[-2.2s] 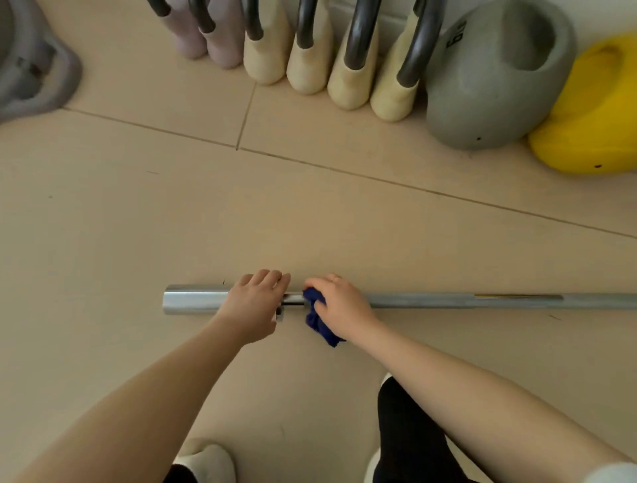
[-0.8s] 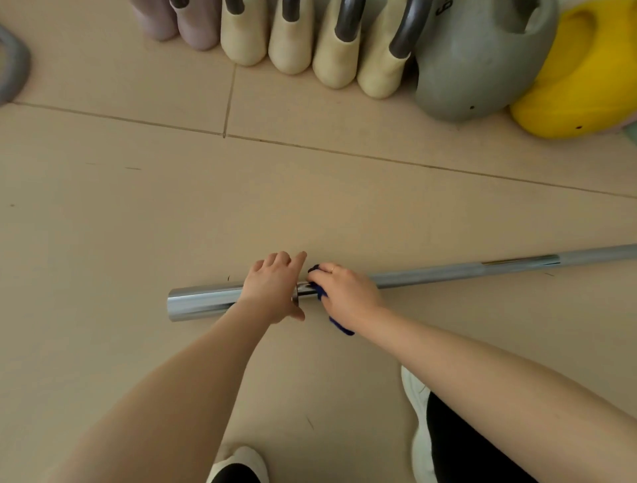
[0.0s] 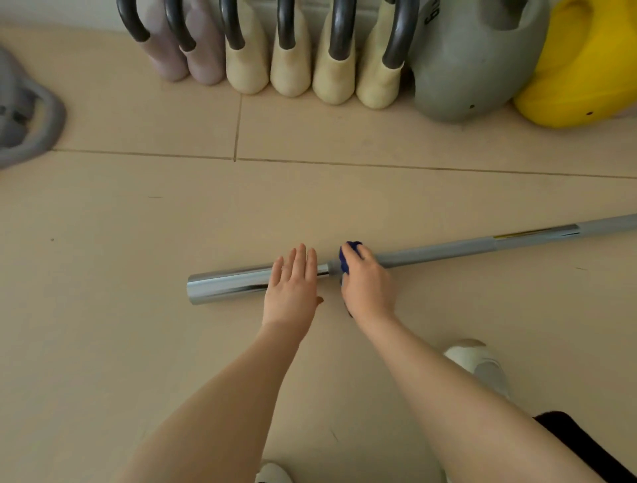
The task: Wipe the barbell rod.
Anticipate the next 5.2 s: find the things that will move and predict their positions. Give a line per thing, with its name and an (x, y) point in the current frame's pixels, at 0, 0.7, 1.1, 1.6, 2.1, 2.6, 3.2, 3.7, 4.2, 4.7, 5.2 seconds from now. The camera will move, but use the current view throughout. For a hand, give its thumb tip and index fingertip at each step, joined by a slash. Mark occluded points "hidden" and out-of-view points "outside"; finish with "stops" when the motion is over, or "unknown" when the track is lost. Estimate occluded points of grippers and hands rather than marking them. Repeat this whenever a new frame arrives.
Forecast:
steel barbell rod: (538, 236) (535, 226) (536, 217) (534, 201) (533, 198) (530, 185) (530, 179) (521, 175) (515, 168) (518, 162) (521, 167)
dark blue towel: (347, 259) (400, 255) (399, 248) (430, 234) (455, 228) (446, 219) (410, 202) (334, 209) (336, 203) (378, 198) (413, 193)
left hand: (315, 281)/(306, 238) (295, 284)/(317, 258) (309, 289)/(323, 266) (326, 259)/(327, 221) (338, 260)/(335, 214) (366, 252)/(363, 205) (354, 243)/(351, 205) (308, 254)/(301, 205) (302, 233)/(294, 189) (291, 214)/(305, 169) (350, 233)/(363, 198)
right hand: (350, 269)/(344, 250) (406, 248)/(402, 235) (413, 239)/(403, 222) (451, 233)/(440, 208) (464, 223)/(460, 198) (454, 212)/(435, 195) (422, 213)/(406, 195) (336, 228)/(318, 209) (345, 217)/(328, 198) (392, 189)/(380, 178) (428, 189)/(414, 175)

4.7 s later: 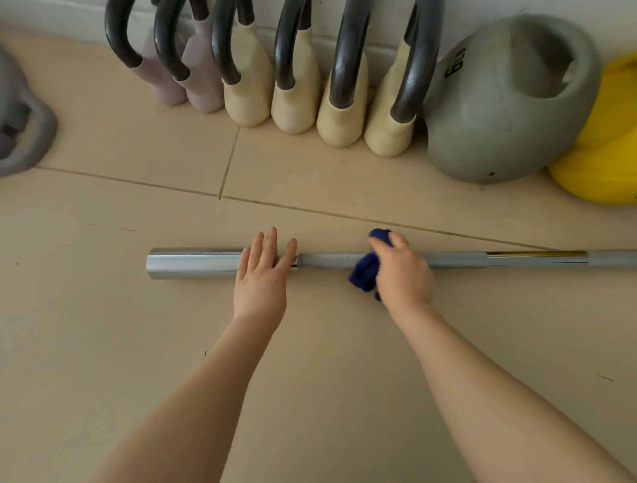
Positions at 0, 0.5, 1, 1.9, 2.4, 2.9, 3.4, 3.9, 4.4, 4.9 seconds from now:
steel barbell rod: (538, 259) (543, 259) (549, 253) (550, 250) (561, 248) (557, 253) (541, 246) (523, 233) (525, 246) (564, 247)
dark blue towel: (369, 264) (410, 263) (439, 252) (451, 266) (447, 258) (442, 260) (382, 245) (356, 256) (391, 260) (498, 265)
left hand: (265, 273)/(287, 225) (331, 301)/(352, 261) (361, 294)/(356, 241) (407, 286)/(411, 237) (397, 277)/(395, 230) (277, 271)/(281, 224) (260, 301)/(274, 249) (272, 272)/(275, 231) (258, 307)/(269, 256) (338, 265)/(344, 225)
right hand: (386, 257)/(375, 240) (429, 261)/(415, 241) (445, 269)/(429, 244) (463, 264)/(441, 244) (460, 253)/(444, 233) (457, 248)/(441, 240) (393, 252)/(382, 243) (370, 247)/(360, 232) (394, 265)/(390, 246) (514, 261)/(488, 231)

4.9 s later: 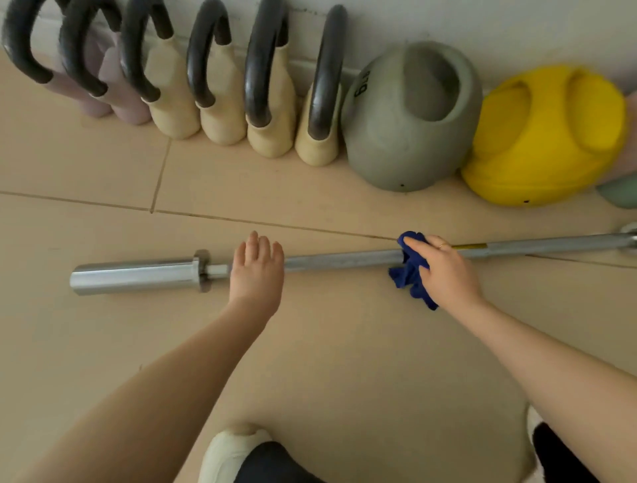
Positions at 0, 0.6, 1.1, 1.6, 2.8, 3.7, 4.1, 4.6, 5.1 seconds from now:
steel barbell rod: (460, 251) (448, 251) (448, 253) (445, 260) (445, 279) (452, 278) (455, 290) (448, 298) (452, 300)
dark blue towel: (412, 267) (499, 250) (502, 240) (503, 256) (556, 265) (611, 254) (564, 277) (533, 288) (539, 298)
left hand: (269, 275)/(274, 236) (469, 248)/(463, 235) (487, 248)/(478, 235) (485, 254)/(476, 245) (491, 274)/(482, 258) (499, 274)/(495, 258) (507, 289)/(503, 264) (489, 292)/(480, 287) (490, 291)/(483, 285)
right hand: (425, 263)/(404, 237) (502, 258)/(488, 239) (510, 252)/(492, 237) (509, 260)/(490, 246) (562, 275)/(552, 257) (614, 271)/(601, 255) (579, 294)/(561, 273) (550, 289)/(527, 281) (560, 287)/(546, 278)

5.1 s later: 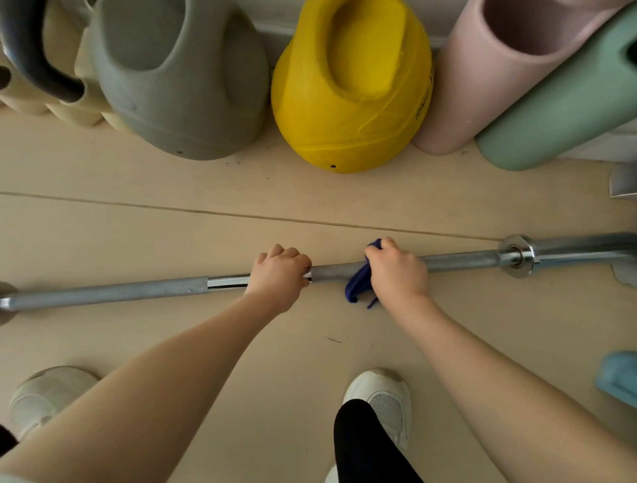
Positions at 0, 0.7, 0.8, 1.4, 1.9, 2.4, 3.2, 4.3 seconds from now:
steel barbell rod: (261, 280) (264, 281) (263, 283) (267, 287) (265, 306) (260, 307) (264, 314) (265, 342)
dark blue towel: (361, 278) (394, 268) (423, 274) (475, 273) (471, 280) (435, 279) (361, 319) (319, 340)
left hand: (308, 270)/(308, 262) (348, 265)/(361, 242) (358, 265)/(368, 244) (360, 275)/(355, 262) (356, 317)/(351, 290) (360, 305)/(361, 280) (317, 310)/(313, 296) (319, 336)/(308, 332)
right hand: (382, 265)/(375, 254) (400, 268)/(391, 260) (442, 262)/(429, 254) (496, 263)/(481, 253) (484, 281)/(468, 273) (442, 286)/(429, 281) (361, 299)/(356, 293) (323, 356)/(312, 325)

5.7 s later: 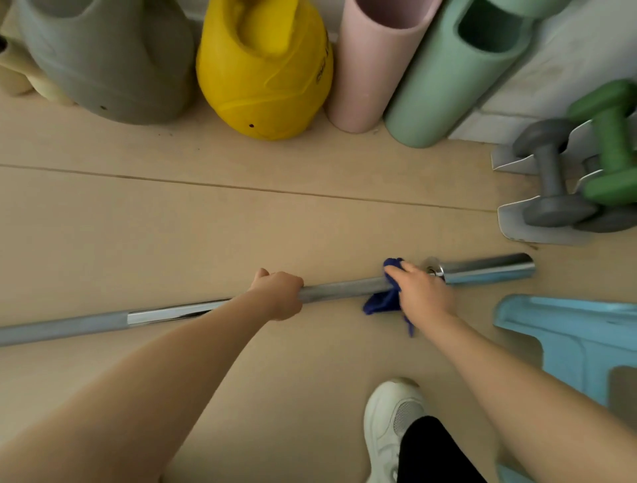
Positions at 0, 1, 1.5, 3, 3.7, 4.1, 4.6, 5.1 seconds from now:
steel barbell rod: (187, 311) (189, 322) (189, 324) (184, 289) (185, 263) (183, 229) (187, 212) (184, 205)
dark blue towel: (388, 294) (345, 316) (239, 331) (267, 265) (334, 252) (297, 216) (365, 206) (333, 187)
left hand: (299, 294)/(297, 291) (300, 304)/(302, 281) (231, 325)/(228, 305) (226, 312)/(231, 291) (219, 259)/(234, 242) (272, 267)/(285, 231) (264, 241)/(280, 215) (234, 237)/(244, 211)
right hand: (405, 284)/(389, 272) (344, 300)/(332, 294) (241, 322)/(229, 311) (279, 286)/(261, 255) (342, 248)/(335, 232) (308, 230)/(292, 206) (371, 211)/(362, 193) (339, 202)/(328, 189)

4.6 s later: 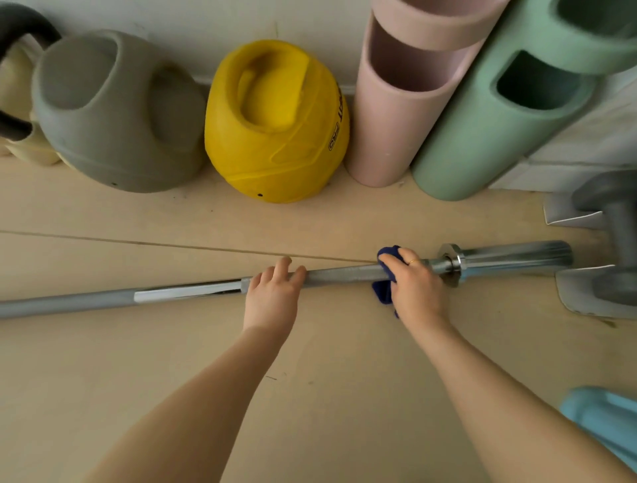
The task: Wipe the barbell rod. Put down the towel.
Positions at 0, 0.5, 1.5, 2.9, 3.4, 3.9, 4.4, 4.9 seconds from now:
steel barbell rod: (189, 291) (190, 280) stops
dark blue towel: (387, 275) (350, 254) (319, 271) (265, 373) (251, 410) outside outside hidden
left hand: (273, 315)/(292, 284) (242, 309)/(253, 281) (236, 297)/(240, 286) (264, 357)/(265, 330) (203, 456)/(249, 396) outside outside unknown
right hand: (394, 282)/(384, 260) (357, 272)/(345, 257) (334, 284)/(321, 266) (266, 324)/(243, 344) (335, 390)/(320, 397) outside outside unknown

